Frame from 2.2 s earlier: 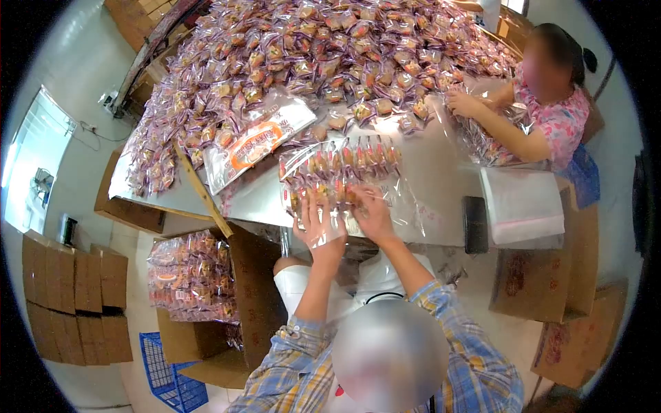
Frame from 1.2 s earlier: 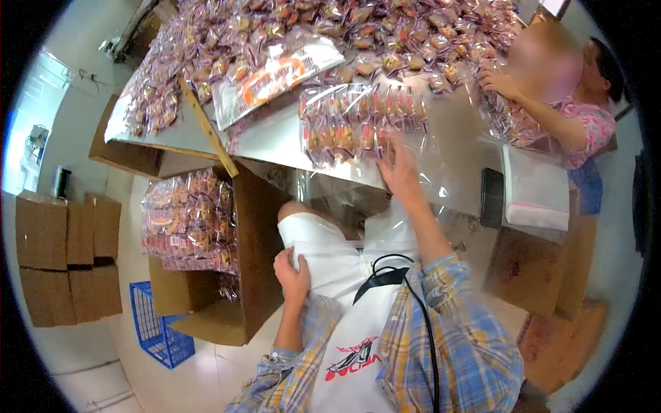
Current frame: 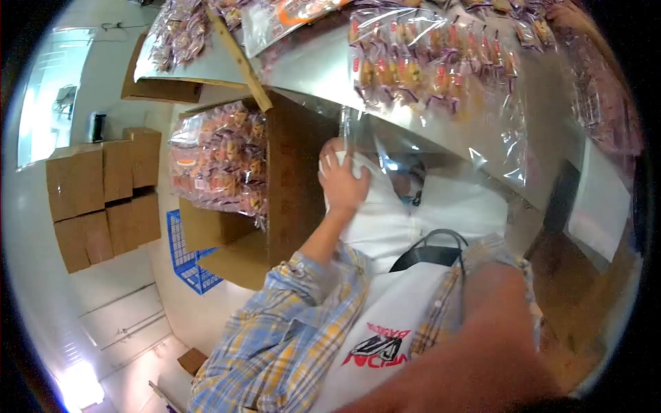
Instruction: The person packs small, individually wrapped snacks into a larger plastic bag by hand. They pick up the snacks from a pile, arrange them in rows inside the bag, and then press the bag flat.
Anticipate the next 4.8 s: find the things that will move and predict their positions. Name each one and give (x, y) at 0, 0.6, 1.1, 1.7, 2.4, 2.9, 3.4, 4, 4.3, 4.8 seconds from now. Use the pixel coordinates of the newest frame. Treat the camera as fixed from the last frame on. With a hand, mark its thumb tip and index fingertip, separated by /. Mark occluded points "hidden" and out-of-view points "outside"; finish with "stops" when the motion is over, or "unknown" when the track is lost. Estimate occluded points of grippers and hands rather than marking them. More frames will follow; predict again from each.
left hand: (365, 170)/(350, 147) (361, 166)/(346, 148) (359, 165)/(347, 151) (360, 164)/(348, 149) (358, 163)/(347, 149) (359, 163)/(347, 150) (360, 161)/(345, 147) (358, 160)/(345, 147) (360, 161)/(344, 142) (359, 159)/(341, 135)
right hand: (350, 390)/(350, 390) (347, 360)/(339, 352) (359, 367)/(347, 356) (340, 356)/(320, 341) (329, 329)/(302, 307) (324, 320)/(292, 296) (316, 320)/(274, 293) (598, 173)/(591, 108) (538, 46)/(558, 39) outside

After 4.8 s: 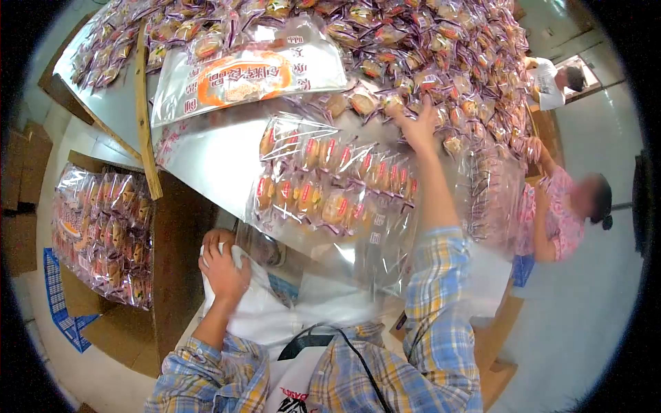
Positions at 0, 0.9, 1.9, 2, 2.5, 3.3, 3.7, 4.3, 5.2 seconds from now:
handful of purple-wrapped snacks: (393, 104) (361, 95) (384, 320) (363, 326) (353, 333) (364, 330) (354, 327) (347, 325) (337, 347)
left hand: (241, 259)/(226, 233) (240, 252)/(224, 238) (247, 313)/(240, 311) (286, 342)/(273, 335) (280, 314)/(282, 285) (326, 339)/(317, 300) (323, 337)/(317, 297) (319, 337)/(306, 313) (319, 340)/(326, 303)
right hand: (386, 107)/(428, 97) (342, 102)/(363, 75) (409, 338)/(400, 286) (389, 347)/(365, 292) (368, 365)/(362, 308) (406, 352)/(397, 306) (373, 356)/(367, 300) (359, 347)/(366, 295) (328, 377)/(341, 372)

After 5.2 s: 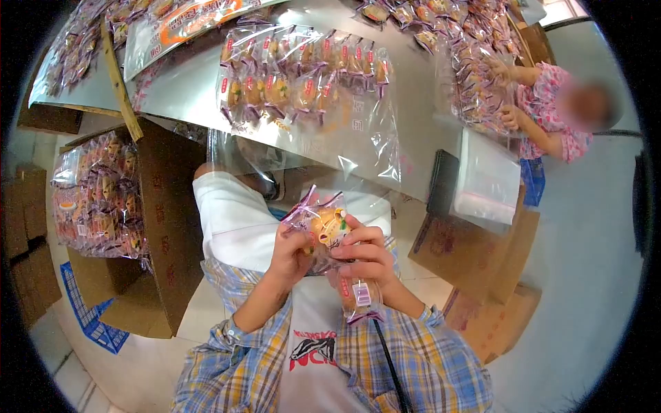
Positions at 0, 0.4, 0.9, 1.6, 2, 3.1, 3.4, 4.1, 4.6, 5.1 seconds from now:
handful of purple-wrapped snacks: (333, 243) (332, 233) (338, 225) (338, 246) (343, 244) (314, 211) (300, 203) (288, 202) (307, 203) (308, 205)
left hand: (312, 238)/(315, 198) (307, 240)/(302, 194) (313, 232)/(306, 198) (291, 244)/(335, 231) (321, 275)/(329, 227) (311, 231)/(288, 201) (298, 225)/(276, 196) (288, 205)/(277, 187) (291, 198)/(273, 174) (297, 209)/(278, 177)
right hand: (327, 281)/(338, 269) (347, 270)/(344, 233) (345, 247)/(356, 224) (329, 264)/(335, 235) (349, 258)/(351, 213) (339, 224)/(360, 202) (326, 223)/(343, 196) (299, 212)/(310, 178) (330, 216)/(336, 192) (315, 220)/(322, 201)

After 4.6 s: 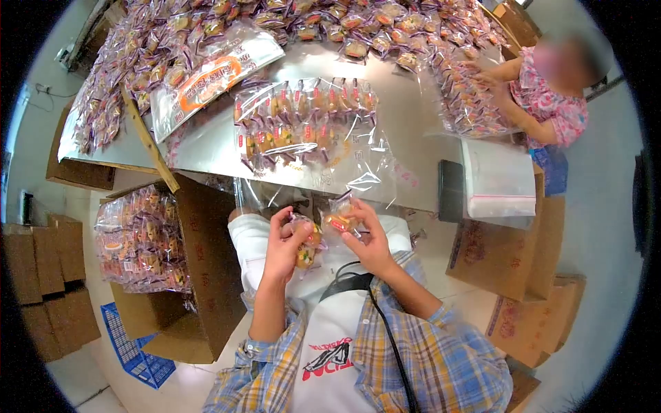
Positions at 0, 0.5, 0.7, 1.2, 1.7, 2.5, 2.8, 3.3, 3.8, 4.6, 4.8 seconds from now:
handful of purple-wrapped snacks: (322, 227) (323, 228) (318, 232) (314, 232) (308, 224) (321, 208) (314, 206) (330, 187) (341, 161) (336, 139) (339, 137)
left hand: (308, 225)/(292, 207) (314, 233)/(297, 210) (310, 234)/(291, 209) (302, 232)/(295, 211) (291, 212)/(297, 211) (301, 200)/(290, 171) (278, 175)/(298, 165) (283, 179)/(300, 160) (321, 163)/(313, 131) (311, 142)/(304, 135) (311, 142)/(306, 126)
right hand: (342, 235)/(344, 213) (330, 239)/(333, 222) (319, 252)/(322, 228) (321, 245)/(324, 216) (306, 271)/(300, 232) (323, 221)/(328, 198) (315, 214)/(321, 193) (331, 175)/(345, 157) (343, 163)/(357, 149) (331, 147)/(354, 123) (326, 152)/(343, 118)

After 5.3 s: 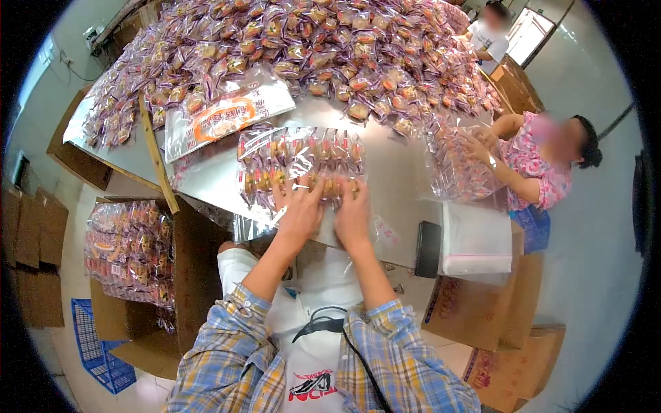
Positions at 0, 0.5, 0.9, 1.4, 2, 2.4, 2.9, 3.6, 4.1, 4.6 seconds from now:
handful of purple-wrapped snacks: (335, 188) (338, 183) (339, 177) (337, 172) stops
left hand: (320, 204)/(321, 176) (319, 186)/(319, 166) (319, 182)/(318, 175) (318, 181)/(319, 163) (304, 220)/(297, 186) (302, 189)/(291, 172) (301, 206)/(278, 184) (293, 204)/(265, 181) (287, 206)/(275, 181) (285, 213)/(267, 183)
right hand: (344, 203)/(345, 178) (350, 201)/(350, 178) (341, 195)/(347, 170) (340, 186)/(345, 167) (368, 359)/(387, 369) (347, 373)/(373, 371) (346, 372)/(367, 373) (302, 215)/(296, 192) (289, 187)/(287, 171) (277, 190)/(276, 171)

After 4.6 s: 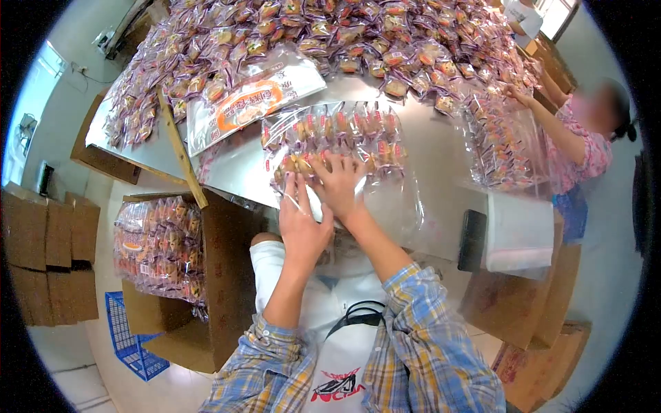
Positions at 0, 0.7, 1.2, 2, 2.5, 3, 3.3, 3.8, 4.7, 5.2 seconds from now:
single purple-wrapped snack: (322, 165) (330, 184) (356, 208) (354, 205) (356, 204) (354, 203) (355, 202) (349, 204) (352, 182) (342, 166)
left hand: (321, 205)/(299, 174) (330, 216)/(321, 197) (329, 205)/(324, 188) (340, 177)/(338, 154) (323, 179)/(312, 157) (326, 177)/(323, 154) (323, 177)/(325, 156) (325, 178)/(327, 163) (329, 176)/(323, 158) (328, 178)/(320, 156)
right hand: (311, 179)/(310, 159) (327, 214)/(324, 181) (356, 222)/(352, 191) (356, 220)/(346, 195) (356, 219)/(346, 192) (355, 216)/(346, 190) (354, 215)/(346, 189) (347, 217)/(336, 197) (348, 194)/(352, 162) (333, 171)/(348, 148)

